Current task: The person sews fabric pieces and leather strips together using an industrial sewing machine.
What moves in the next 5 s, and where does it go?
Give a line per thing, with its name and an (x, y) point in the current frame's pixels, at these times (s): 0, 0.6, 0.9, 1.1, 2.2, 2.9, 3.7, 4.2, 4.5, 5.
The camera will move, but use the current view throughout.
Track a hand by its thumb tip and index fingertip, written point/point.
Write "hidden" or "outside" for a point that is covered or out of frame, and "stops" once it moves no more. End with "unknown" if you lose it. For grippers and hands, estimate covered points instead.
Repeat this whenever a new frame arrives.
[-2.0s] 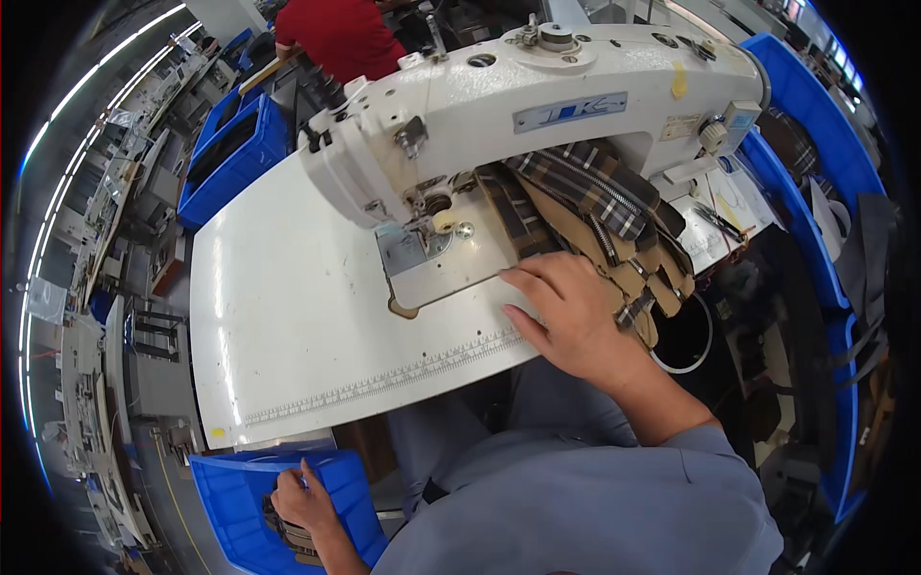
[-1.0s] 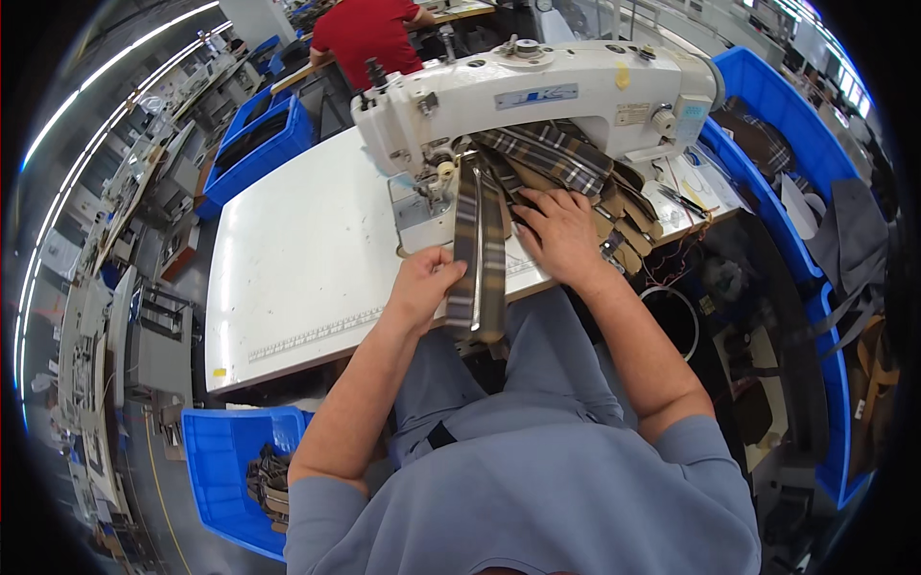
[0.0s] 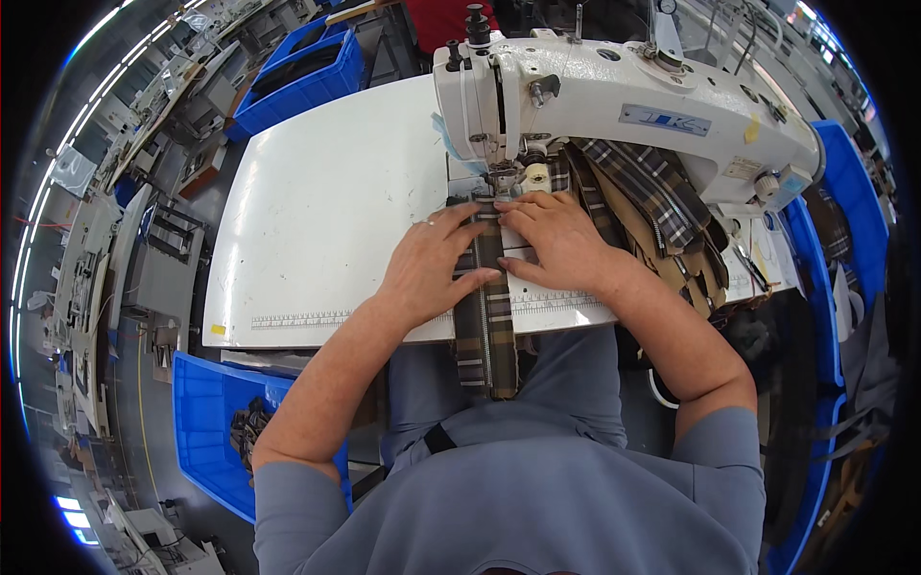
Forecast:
plaid fabric strip with zipper: (482, 292) (489, 285) (487, 284) (487, 284) (473, 197) (452, 148) (494, 289) (487, 285) (485, 276) (482, 230)
left hand: (493, 279)/(479, 221) (504, 278)/(487, 205) (503, 277)/(487, 205) (503, 276)/(489, 203) (495, 263)/(490, 220) (470, 197)/(480, 182) (490, 271)/(483, 222) (490, 272)/(490, 209) stops

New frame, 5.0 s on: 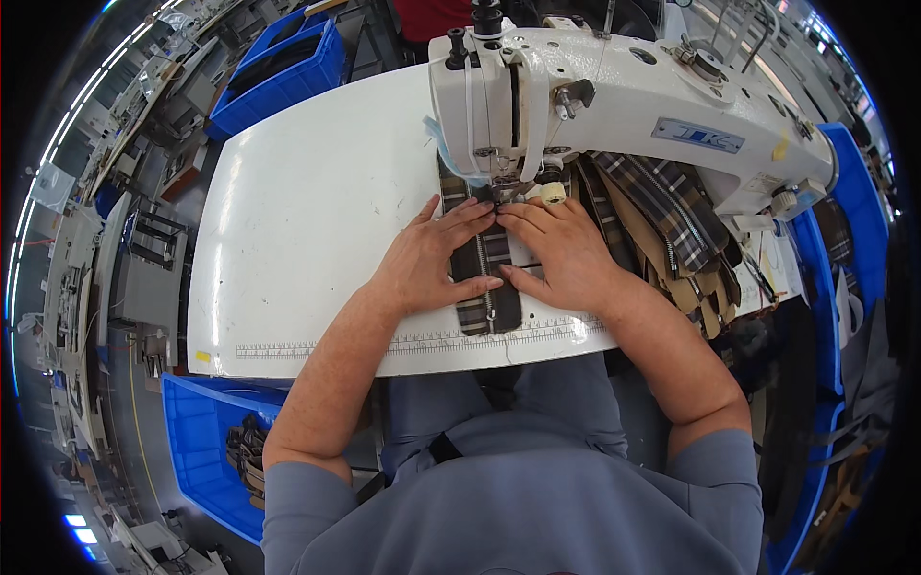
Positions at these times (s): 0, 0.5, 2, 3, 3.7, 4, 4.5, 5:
plaid fabric strip with zipper: (481, 244) (470, 193) (321, 213) stops
plaid fabric strip with zipper: hidden hidden (505, 355) (494, 312) (486, 285) (483, 253) (470, 198) (454, 162)
left hand: (491, 286)/(488, 218) (482, 263)/(486, 224) (485, 303)/(511, 263) (497, 281)/(484, 222) (495, 280)/(485, 212) (495, 282)/(486, 213) (494, 271)/(485, 214) (480, 227)/(478, 192)
right hand: (508, 270)/(508, 220) (509, 268)/(509, 218) (518, 405)/(545, 417) (508, 257)/(507, 225) (506, 262)/(505, 221) (505, 264)/(505, 220) (507, 262)/(505, 220) (508, 255)/(507, 222)

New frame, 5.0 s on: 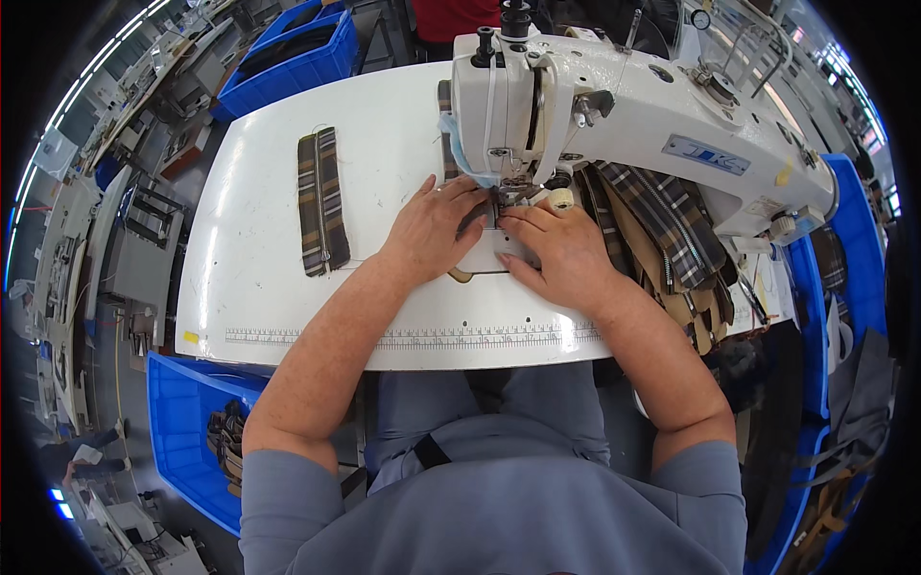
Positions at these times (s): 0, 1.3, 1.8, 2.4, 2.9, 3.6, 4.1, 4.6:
plaid fabric strip with zipper: (460, 161) (470, 334) (476, 311) (479, 268) (475, 207) (446, 154) (342, 171) (315, 175)
left hand: (481, 228)/(482, 193) (492, 321)/(484, 259) (493, 288)/(483, 210) (493, 292)/(485, 217) (494, 290)/(488, 230) (465, 206)/(481, 195) (348, 244)/(358, 226) (345, 261)/(345, 230)
right hand: (507, 259)/(508, 225) (505, 276)/(500, 238) (503, 256)/(507, 226) (503, 265)/(506, 225) (504, 262)/(508, 225) (529, 239)/(546, 227) (599, 244)/(612, 236) (620, 244)/(620, 243)

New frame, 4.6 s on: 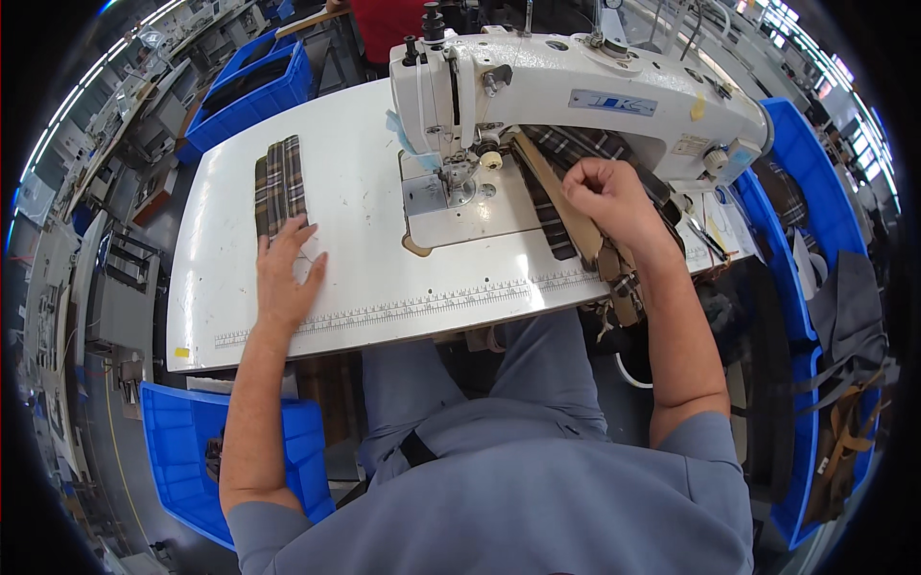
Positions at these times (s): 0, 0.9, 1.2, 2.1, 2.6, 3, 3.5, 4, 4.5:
plaid fabric strip with zipper: (561, 198) (404, 323) (399, 323) (462, 304) (447, 292) (449, 286) (443, 257) (430, 206) (414, 164)
left hand: (320, 260)/(317, 232) (423, 281)/(406, 280) (414, 287)/(387, 296) (462, 294)/(435, 229) (449, 260)/(436, 206) (451, 253)/(440, 201) (454, 261)/(438, 201) (454, 261)/(439, 206) (455, 249)/(438, 199)
right hand: (561, 202)/(562, 203) (445, 344)/(431, 313) (439, 347)/(414, 312) (467, 262)/(461, 233) (462, 253)/(458, 213) (463, 246)/(458, 206) stops

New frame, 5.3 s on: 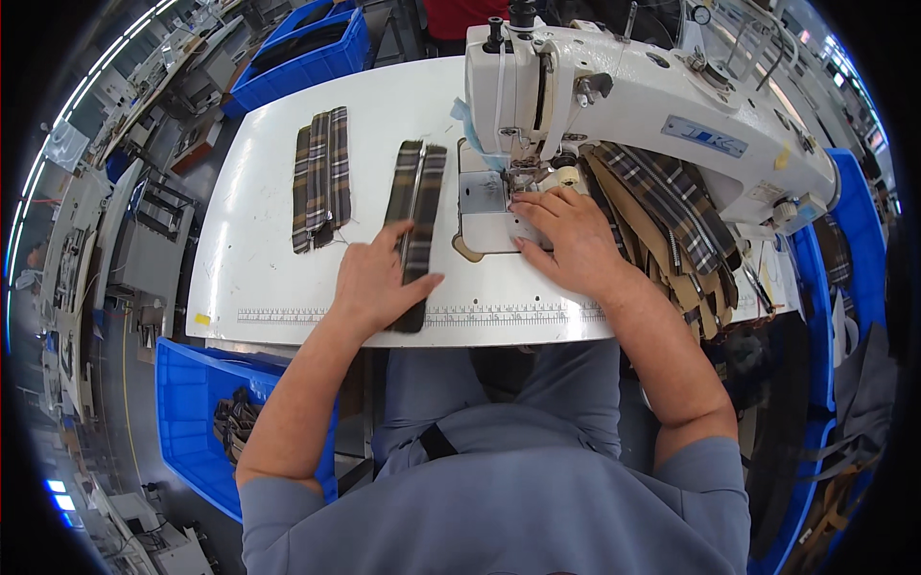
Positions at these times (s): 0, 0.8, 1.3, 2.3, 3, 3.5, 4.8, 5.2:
plaid fabric strip with zipper: (414, 230) (492, 296) (495, 280) (486, 177) (470, 145) (349, 164) (342, 176) (342, 176)
plaid fabric strip with zipper: (676, 201) (676, 201) (676, 201) (676, 201) (676, 201) (667, 197) (496, 289) (499, 275)
left hand: (428, 270)/(418, 252) (501, 313)/(496, 208) (503, 309)/(498, 199) (494, 246)/(503, 220) (472, 196)/(486, 188) (346, 236)/(366, 211) (507, 267)/(498, 197) (507, 264)/(502, 192)
right hand: (522, 242)/(519, 209) (511, 257)/(514, 217) (514, 252)/(521, 208) (515, 250)/(519, 208) (595, 214)/(602, 184) (664, 217)/(680, 170) (512, 247)/(516, 209) (516, 248)/(520, 207)

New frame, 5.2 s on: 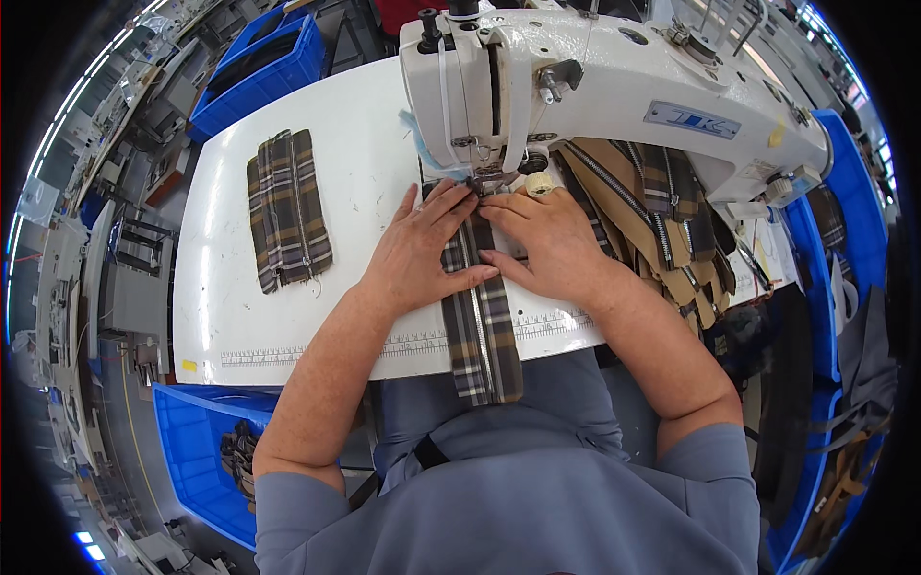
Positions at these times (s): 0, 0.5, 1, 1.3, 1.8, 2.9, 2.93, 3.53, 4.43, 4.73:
plaid fabric strip with zipper: (473, 292) (463, 239) (452, 185) (429, 180) (405, 186) (471, 308) (471, 307) (467, 266) (441, 159) (429, 136)
left hand: (482, 274)/(467, 198) (482, 278)/(468, 205) (485, 265)/(469, 204) (459, 234)/(455, 193) (426, 252)/(415, 228) (477, 296)/(467, 206) (477, 296)/(467, 205) (482, 302)/(467, 207) (464, 237)/(469, 210) (453, 205)/(472, 188)

